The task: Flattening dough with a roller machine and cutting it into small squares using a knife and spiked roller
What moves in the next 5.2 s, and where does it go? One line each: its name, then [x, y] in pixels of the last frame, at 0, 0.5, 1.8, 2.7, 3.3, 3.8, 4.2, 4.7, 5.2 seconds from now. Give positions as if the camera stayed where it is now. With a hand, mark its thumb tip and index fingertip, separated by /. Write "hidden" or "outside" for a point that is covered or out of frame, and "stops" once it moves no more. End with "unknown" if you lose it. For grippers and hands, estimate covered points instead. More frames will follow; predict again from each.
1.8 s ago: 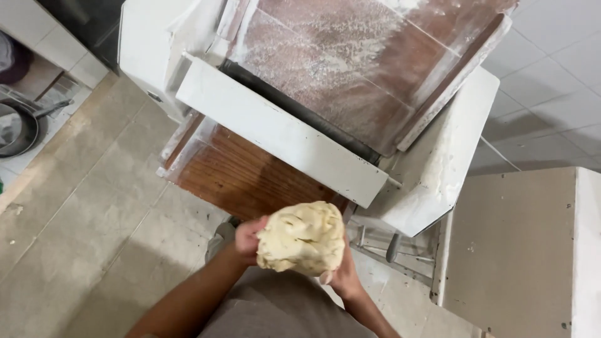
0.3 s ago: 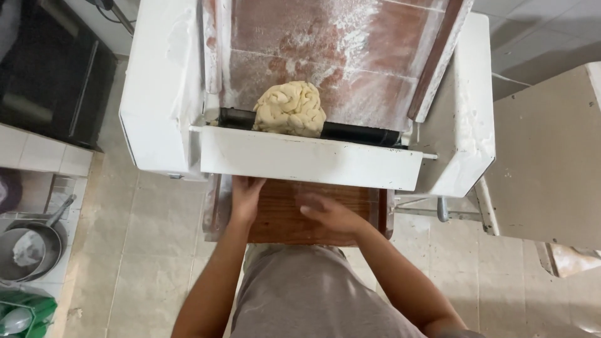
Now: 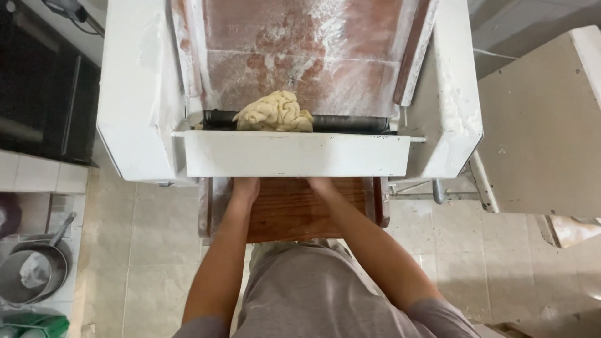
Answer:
pale dough piece: [274, 115] [277, 184] [326, 222] [313, 76] [304, 117] [328, 198] [324, 218] [351, 242] [334, 172]
gray metal lever handle: [438, 191] [438, 191] [438, 191] [438, 191] [438, 191] [459, 174] [476, 170] [493, 180] [493, 180]
left hand: [261, 158]/[250, 152] [267, 187]/[257, 177] [305, 239]/[291, 226] [301, 193]/[300, 186] [294, 173]/[292, 161] [324, 221]/[313, 204] [322, 255]/[304, 227] [341, 260]/[319, 225] [323, 217]/[342, 207]
right hand: [293, 176]/[307, 169] [295, 189]/[305, 183] [442, 213]/[464, 192] [346, 78]/[352, 63] [458, 199]/[465, 187] [457, 187]/[469, 168] [488, 184]/[481, 161] [374, 245]/[372, 214] unknown

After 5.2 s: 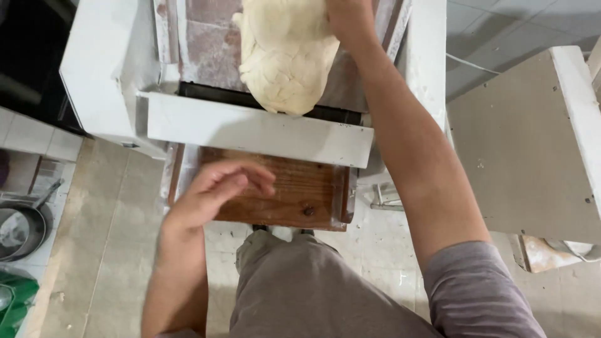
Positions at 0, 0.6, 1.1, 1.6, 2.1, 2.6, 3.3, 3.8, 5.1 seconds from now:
pale dough piece: [281, 148] [272, 50] [275, 87] [266, 174] [266, 211] [208, 222] [185, 235] [223, 205] [256, 185]
left hand: [247, 177]/[273, 175] [276, 151]/[278, 141] [264, 176]/[261, 163] [259, 229]/[255, 212] [256, 275]/[251, 256] [158, 273]/[156, 254] [176, 260]/[158, 250] [250, 199]/[236, 177] [231, 201]/[218, 194]

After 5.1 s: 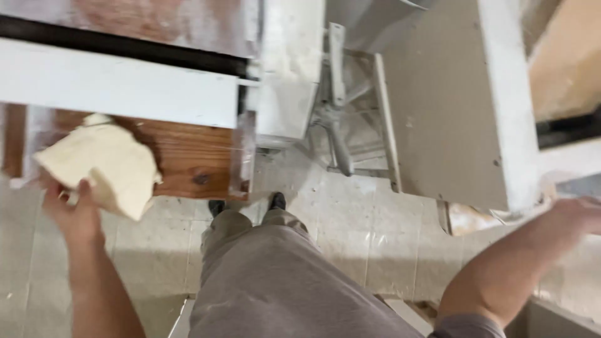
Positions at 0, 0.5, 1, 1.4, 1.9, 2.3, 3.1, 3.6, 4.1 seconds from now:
pale dough piece: [101, 164] [83, 167] [44, 174] outside outside outside [55, 133] outside outside
gray metal lever handle: [341, 152] [341, 152] [348, 143] [319, 154] [319, 154] [319, 155] [326, 143] [310, 155] [310, 155]
left hand: [83, 182]/[65, 175] [72, 151]/[58, 147] [55, 194]/[42, 158] outside [96, 135]/[106, 127] [110, 106]/[122, 100] [81, 179]/[86, 163] [33, 182]/[69, 159] outside/[20, 146]
right hand: [579, 214]/[590, 207] [200, 84]/[224, 23] [344, 150]/[351, 139] [317, 152]/[324, 155] [314, 154]/[322, 157] [317, 155]/[321, 160] [321, 156]/[332, 147] [57, 182]/[59, 124] outside

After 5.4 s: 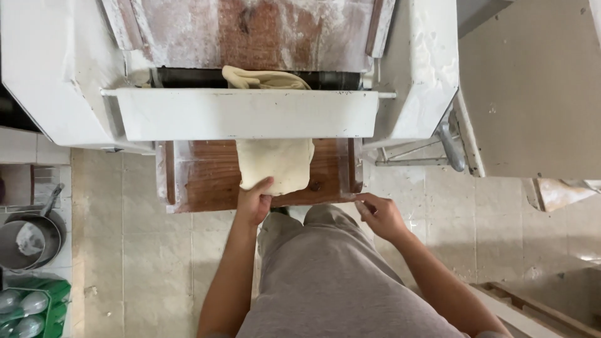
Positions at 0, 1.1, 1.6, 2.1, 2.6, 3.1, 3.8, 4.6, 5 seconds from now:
pale dough piece: [274, 160] [281, 191] [298, 171] [277, 88] [260, 19] [272, 56] [261, 175] [277, 205] [278, 212]
gray metal lever handle: [453, 152] [468, 123] [467, 143] stops
left hand: [272, 180]/[263, 166] [272, 231]/[254, 215] [256, 236]/[239, 195] [241, 214]/[248, 196] [269, 133]/[259, 114] [270, 157]/[269, 145] [270, 231]/[266, 219] [260, 289]/[245, 257] [243, 230]/[239, 220]
right hand: [357, 205]/[352, 200] [452, 146]/[467, 122] [290, 108]/[303, 61] unknown

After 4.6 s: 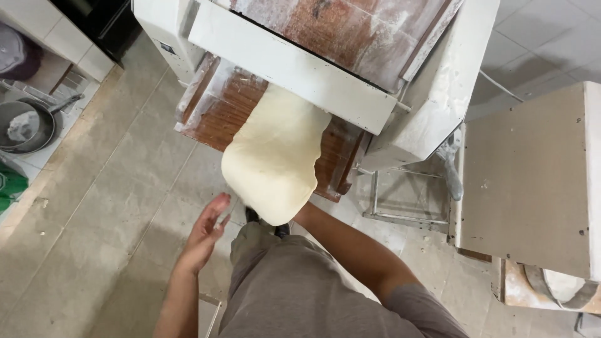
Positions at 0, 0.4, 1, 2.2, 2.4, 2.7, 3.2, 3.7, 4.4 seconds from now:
pale dough piece: [277, 155] [278, 156] [273, 137] [275, 138] [269, 134] [271, 137] [302, 128] [310, 138] [322, 142]
left hand: [225, 223]/[223, 196] [233, 174]/[232, 169] [267, 152]/[260, 141] [282, 124]/[266, 107] [245, 140]/[218, 126] [244, 136]/[224, 123] [320, 146]/[316, 128] [317, 155]/[322, 129] [321, 152]/[332, 130]
right hand: [314, 188]/[314, 176] [308, 182]/[309, 167] [308, 175]/[301, 163] [315, 143]/[326, 127] [315, 141]/[324, 123] [300, 128]/[307, 110] [337, 126]/[332, 120] [335, 134]/[341, 132] [360, 207]/[352, 198]

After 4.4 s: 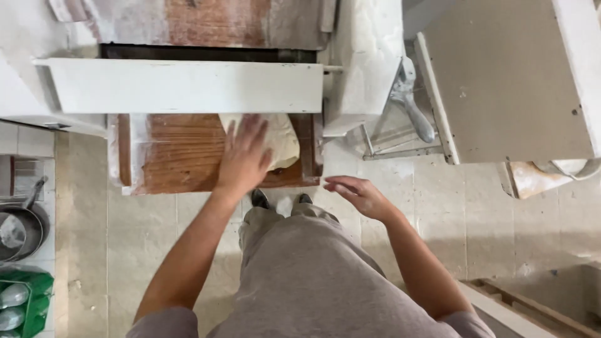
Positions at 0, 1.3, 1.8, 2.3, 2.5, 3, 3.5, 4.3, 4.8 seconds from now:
pale dough piece: [268, 139] [267, 137] [265, 141] [262, 148] [265, 147] [251, 157] [216, 140] [223, 13] [217, 46]
gray metal lever handle: [420, 122] [420, 122] [420, 122] [412, 114] [398, 125] [371, 135] stops
left hand: [272, 149]/[271, 123] [230, 151]/[221, 143] [248, 107]/[209, 107] [256, 120]/[228, 104] [255, 129]/[234, 108] [246, 164]/[234, 142] [193, 158]/[174, 113] [214, 121]/[220, 119] [230, 130]/[230, 129]

